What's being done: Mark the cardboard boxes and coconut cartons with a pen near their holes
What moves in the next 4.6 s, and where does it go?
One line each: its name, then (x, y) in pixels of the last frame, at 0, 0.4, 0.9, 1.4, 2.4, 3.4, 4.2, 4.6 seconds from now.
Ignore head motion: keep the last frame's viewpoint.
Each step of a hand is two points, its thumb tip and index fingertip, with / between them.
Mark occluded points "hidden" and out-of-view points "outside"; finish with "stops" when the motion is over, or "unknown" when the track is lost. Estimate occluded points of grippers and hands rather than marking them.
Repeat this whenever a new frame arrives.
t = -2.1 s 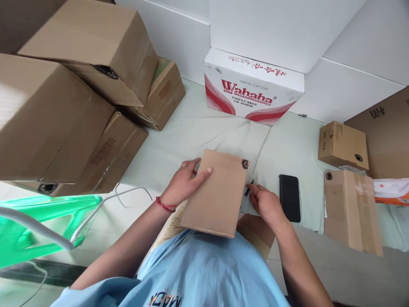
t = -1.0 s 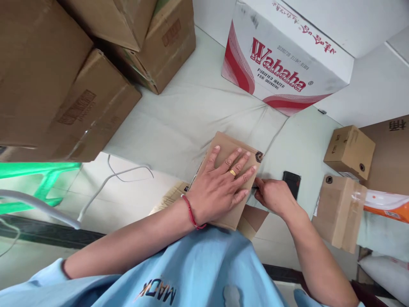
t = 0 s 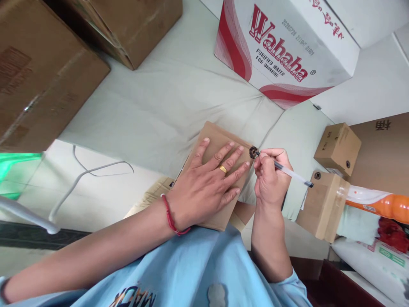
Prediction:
right hand: (262, 153)/(262, 156) (261, 151)/(261, 154) (261, 157)/(261, 158) (264, 160)/(264, 162) (267, 160)/(268, 161) (267, 160)/(270, 161) (269, 155)/(271, 157) (265, 150)/(267, 152)

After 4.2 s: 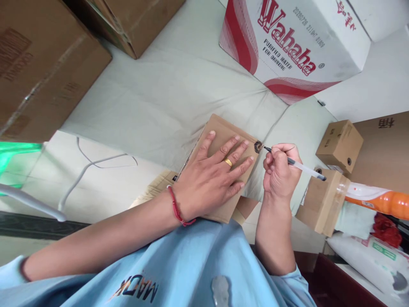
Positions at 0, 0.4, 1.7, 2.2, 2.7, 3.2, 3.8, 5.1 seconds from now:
flat plain cardboard box: (222, 168) (222, 168) (223, 168) (227, 177) (232, 169) (237, 169) (234, 166) (232, 167)
black and clear pen: (295, 163) (291, 159) (258, 174) stops
black smartphone: hidden hidden (281, 180) (279, 181) (276, 190) (279, 195) (266, 185) (286, 195)
left hand: (243, 181)/(253, 159) (244, 181)/(253, 159) (242, 181)/(250, 161) (212, 196)/(227, 162) (213, 210)/(226, 192) (221, 211)/(231, 190) (222, 212)/(232, 189) (209, 198)/(207, 167)
right hand: (274, 150)/(276, 152) (270, 144)/(272, 147) (270, 180)/(293, 178) (268, 184)/(283, 186) (265, 192)/(280, 193) (263, 200)/(281, 192) (246, 187)/(271, 185) (240, 199)/(253, 169)

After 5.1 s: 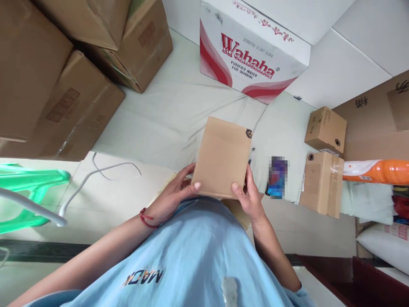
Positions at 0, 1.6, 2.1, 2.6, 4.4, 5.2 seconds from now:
flat plain cardboard box: (222, 159) hidden hidden (133, 86) (117, 114) (117, 114)
narrow taped cardboard box: (321, 183) (321, 183) (321, 183) (321, 183) hidden (229, 156)
right hand: (232, 184)/(243, 160) (235, 176)/(231, 168) (228, 179)/(225, 180) (229, 182)/(227, 182) unknown

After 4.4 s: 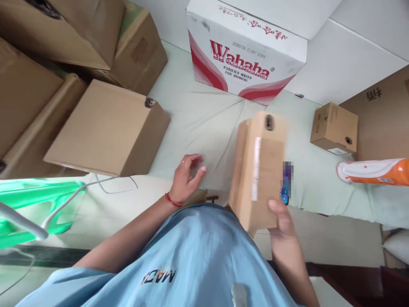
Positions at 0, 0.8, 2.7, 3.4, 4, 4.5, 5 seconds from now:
narrow taped cardboard box: hidden (229, 164) (263, 174) (248, 186) (224, 188) (249, 181) (229, 170)
left hand: (205, 167)/(203, 158) (210, 176)/(218, 170) (218, 214)/(222, 166) (209, 229)/(217, 177) (221, 193)/(224, 171) (218, 204)/(242, 188) (227, 216)/(227, 180)

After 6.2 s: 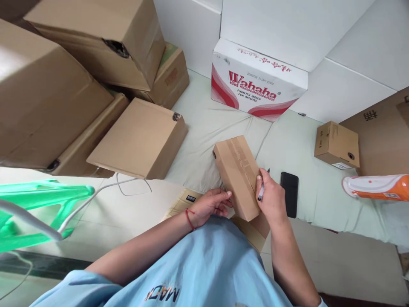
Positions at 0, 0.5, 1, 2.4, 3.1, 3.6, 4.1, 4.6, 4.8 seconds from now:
black and clear pen: (263, 187) (297, 193) (276, 147) (281, 142) stops
narrow taped cardboard box: (239, 177) (248, 185) stops
left hand: (234, 190)/(228, 201) (239, 194)/(230, 183) (260, 199)/(268, 186) stops
right hand: (260, 175)/(257, 169) (294, 174)/(278, 173) (264, 136)/(266, 135) (265, 143)/(262, 147) stops

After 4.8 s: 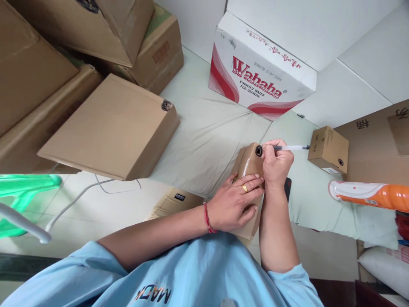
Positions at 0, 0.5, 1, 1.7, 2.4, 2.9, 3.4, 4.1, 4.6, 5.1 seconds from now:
right hand: (266, 146)/(263, 151) (266, 147)/(263, 151) (266, 147)/(263, 151) (268, 149)/(265, 154) (273, 149)/(270, 157) (274, 148)/(269, 153) (272, 146)/(268, 151) (269, 146)/(265, 149) stops

